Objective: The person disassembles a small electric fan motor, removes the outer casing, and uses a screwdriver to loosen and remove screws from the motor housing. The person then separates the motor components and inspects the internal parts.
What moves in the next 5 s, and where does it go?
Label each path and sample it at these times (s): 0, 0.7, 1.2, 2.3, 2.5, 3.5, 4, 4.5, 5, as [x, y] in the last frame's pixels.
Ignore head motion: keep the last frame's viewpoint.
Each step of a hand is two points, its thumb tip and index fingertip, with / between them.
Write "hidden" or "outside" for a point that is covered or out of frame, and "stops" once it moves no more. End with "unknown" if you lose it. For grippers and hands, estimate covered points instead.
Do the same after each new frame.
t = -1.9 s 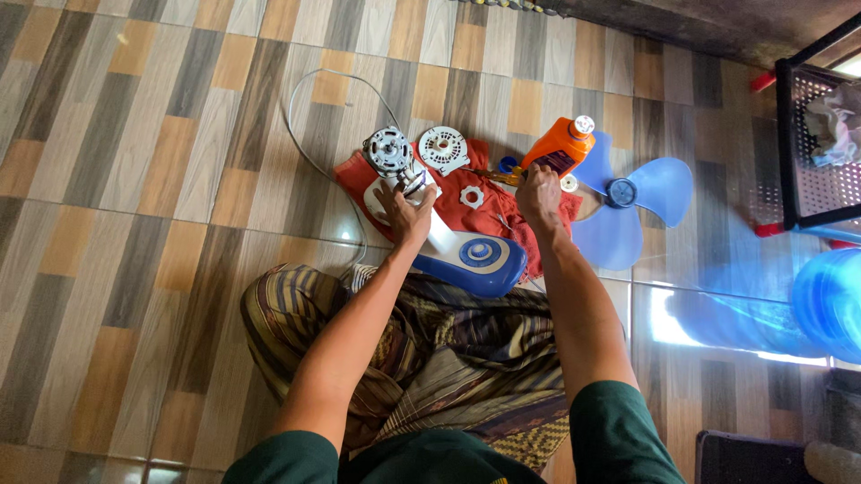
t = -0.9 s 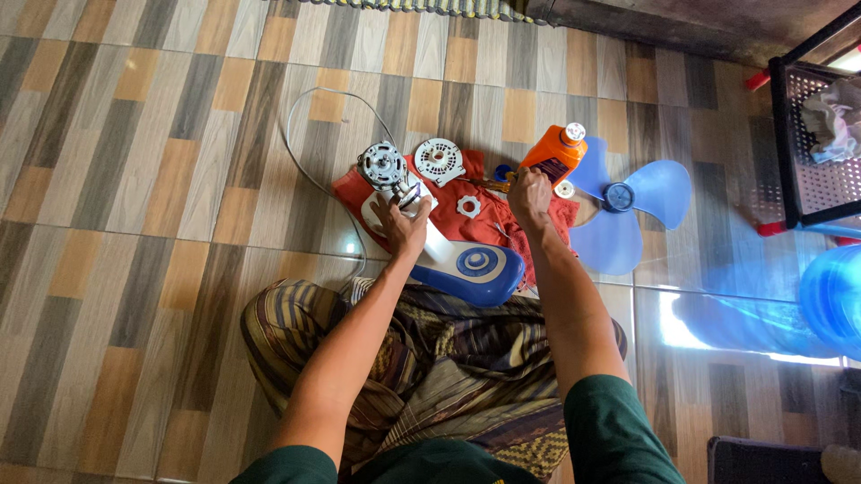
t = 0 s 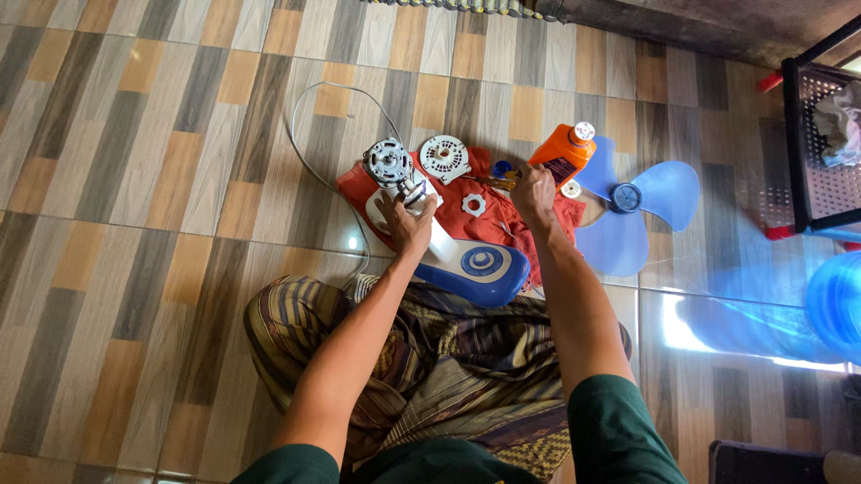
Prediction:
yellow and black screwdriver: [511, 175] [498, 176] [496, 178] [491, 186] [490, 185] [497, 167] [462, 136] [438, 127] [422, 130]
left hand: [434, 198]/[396, 188] [433, 199]/[396, 188] [435, 198]/[395, 186] [438, 198]/[397, 187] [436, 197]/[394, 186] [441, 197]/[401, 187] [446, 198]/[417, 190] [448, 200]/[416, 186] [449, 200]/[423, 188]
right hand: [512, 172]/[515, 159] [497, 171]/[494, 163] [497, 178]/[488, 170] [492, 190]/[483, 182] [492, 189]/[484, 185] [495, 164]/[495, 163] [470, 128]/[466, 117] [441, 113]/[452, 105] [426, 115]/[435, 109]

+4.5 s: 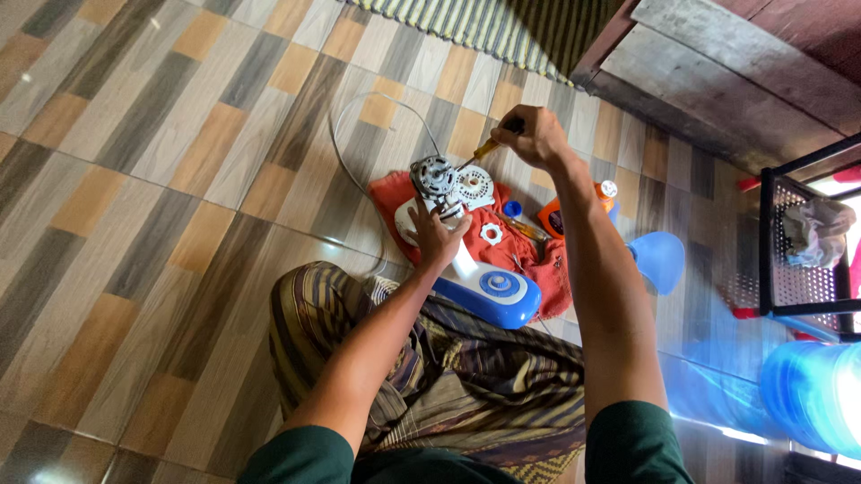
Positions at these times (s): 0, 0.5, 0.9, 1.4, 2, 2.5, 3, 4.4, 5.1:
blue and white fan body with exposed motor: [464, 261] [462, 259] [463, 261] [464, 261] [463, 261] [462, 259] [456, 253] stops
yellow and black screwdriver: [487, 147] [469, 145] [464, 147] [465, 147] [464, 147] [486, 149] [537, 187] [520, 211] [520, 210]
left hand: [470, 218]/[440, 198] [470, 218]/[445, 202] [471, 218]/[447, 204] [472, 220]/[448, 203] [471, 218]/[446, 200] [469, 217]/[442, 200] [458, 214]/[429, 197] [455, 207]/[421, 201] [458, 207]/[424, 203]
right hand: [495, 133]/[504, 129] [477, 132]/[485, 129] [473, 134]/[478, 129] [472, 135]/[478, 129] [471, 134]/[478, 131] [494, 138]/[502, 137] [537, 169]/[551, 174] [518, 206]/[524, 202] [515, 203]/[525, 205]

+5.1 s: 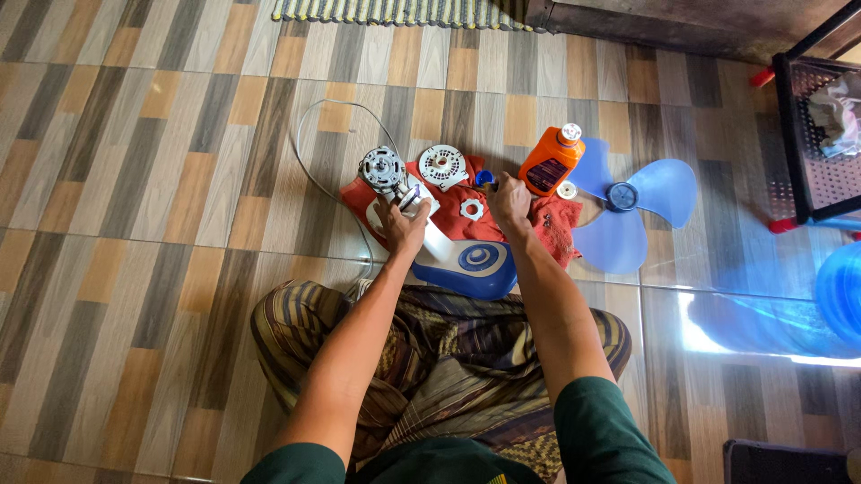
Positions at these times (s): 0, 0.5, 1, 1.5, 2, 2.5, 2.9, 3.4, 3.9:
yellow and black screwdriver: [491, 186] [483, 187] [491, 183] [480, 159] [446, 136] [425, 139] [414, 145] [410, 148] [418, 152]
left hand: [429, 199]/[401, 203] [428, 202]/[410, 207] [429, 200]/[391, 192] [432, 208]/[409, 206] [431, 207]/[408, 195] stops
right hand: [484, 180]/[495, 179] [480, 180]/[487, 181] [482, 177]/[494, 175] [482, 150]/[493, 152] [457, 121]/[465, 125] [431, 124]/[438, 124] [419, 130]/[426, 129] [417, 133]/[423, 131] [425, 136]/[430, 134]

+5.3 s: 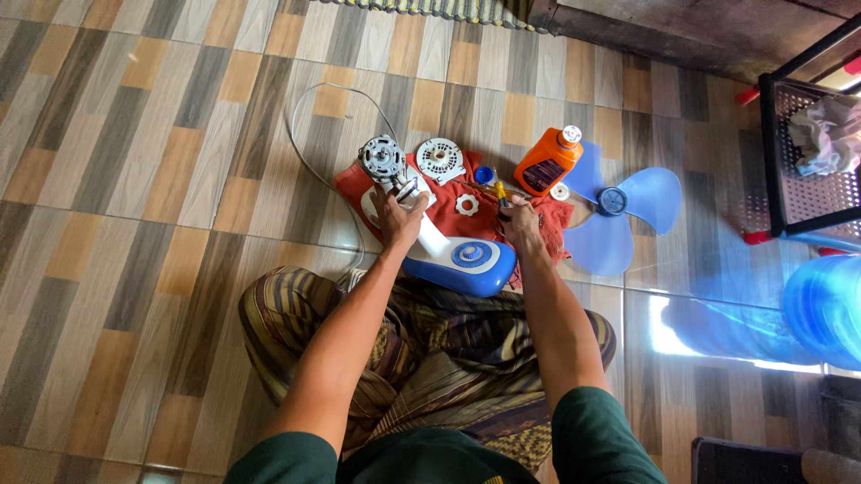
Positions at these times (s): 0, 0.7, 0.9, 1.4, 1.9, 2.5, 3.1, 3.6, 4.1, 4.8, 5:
left hand: [426, 193]/[407, 197] [426, 194]/[395, 191] [426, 195]/[401, 196] [431, 197]/[401, 185] [434, 196]/[405, 186] [399, 215]/[388, 191] [386, 185]/[360, 169] [408, 176]/[377, 151] stops
right hand: [497, 192]/[511, 178] [484, 210]/[494, 201] [482, 209]/[494, 210] [396, 167]/[402, 141] [390, 160]/[394, 153] [396, 159]/[404, 157] [402, 155]/[414, 157] [402, 156]/[415, 157] [399, 160]/[411, 157] [387, 159]/[417, 159] [394, 156]/[410, 153]

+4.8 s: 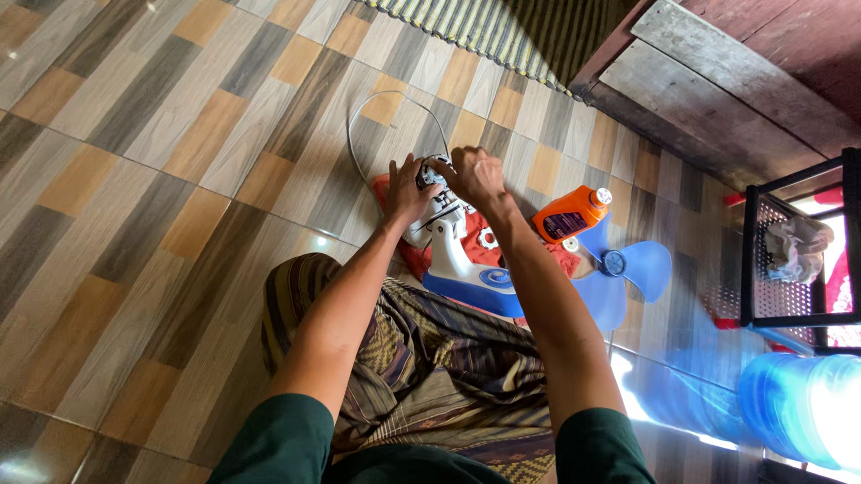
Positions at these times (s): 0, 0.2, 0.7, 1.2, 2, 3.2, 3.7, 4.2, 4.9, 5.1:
right hand: [433, 165]/[458, 172] [442, 164]/[455, 165] [435, 166]/[453, 162] [430, 163]/[443, 158] [432, 157]/[440, 163] [426, 163]/[442, 157] [431, 166]/[438, 156] [429, 163]/[437, 157] [424, 158]/[440, 168] [428, 167]/[450, 184]

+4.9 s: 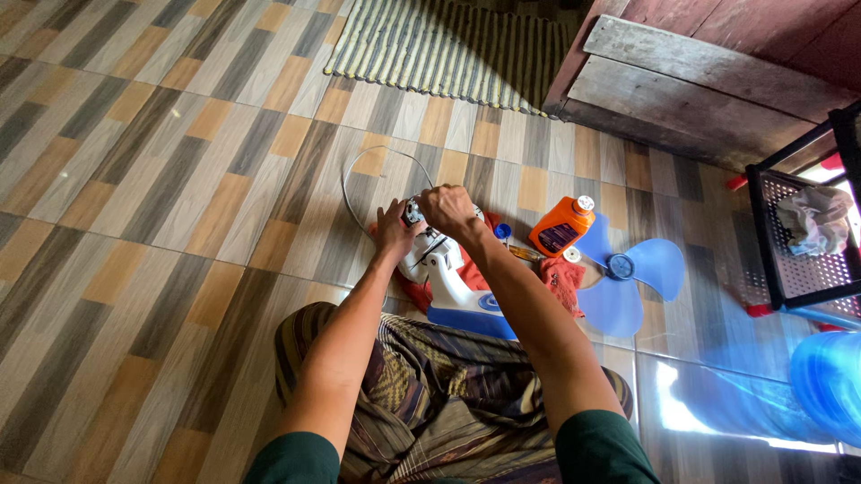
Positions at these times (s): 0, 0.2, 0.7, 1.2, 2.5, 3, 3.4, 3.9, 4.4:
blue and white fan body with exposed motor: [443, 273] [443, 272] [448, 270] [447, 266] [457, 248] [456, 245] [450, 237] [441, 240] [441, 239]
left hand: [427, 222]/[406, 196] [428, 222]/[412, 200] [425, 222]/[404, 198] [428, 218]/[413, 196] [481, 230]/[468, 211] [478, 225]/[468, 203] [469, 214]/[458, 184] [459, 212]/[451, 195] [459, 213]/[453, 198]
right hand: [415, 201]/[432, 207] [420, 209]/[446, 220] [425, 268]/[449, 225] [429, 260]/[453, 222] [451, 233]/[485, 200] [450, 227]/[486, 194] [434, 215]/[470, 182] [426, 218]/[457, 187] [431, 225]/[466, 189]

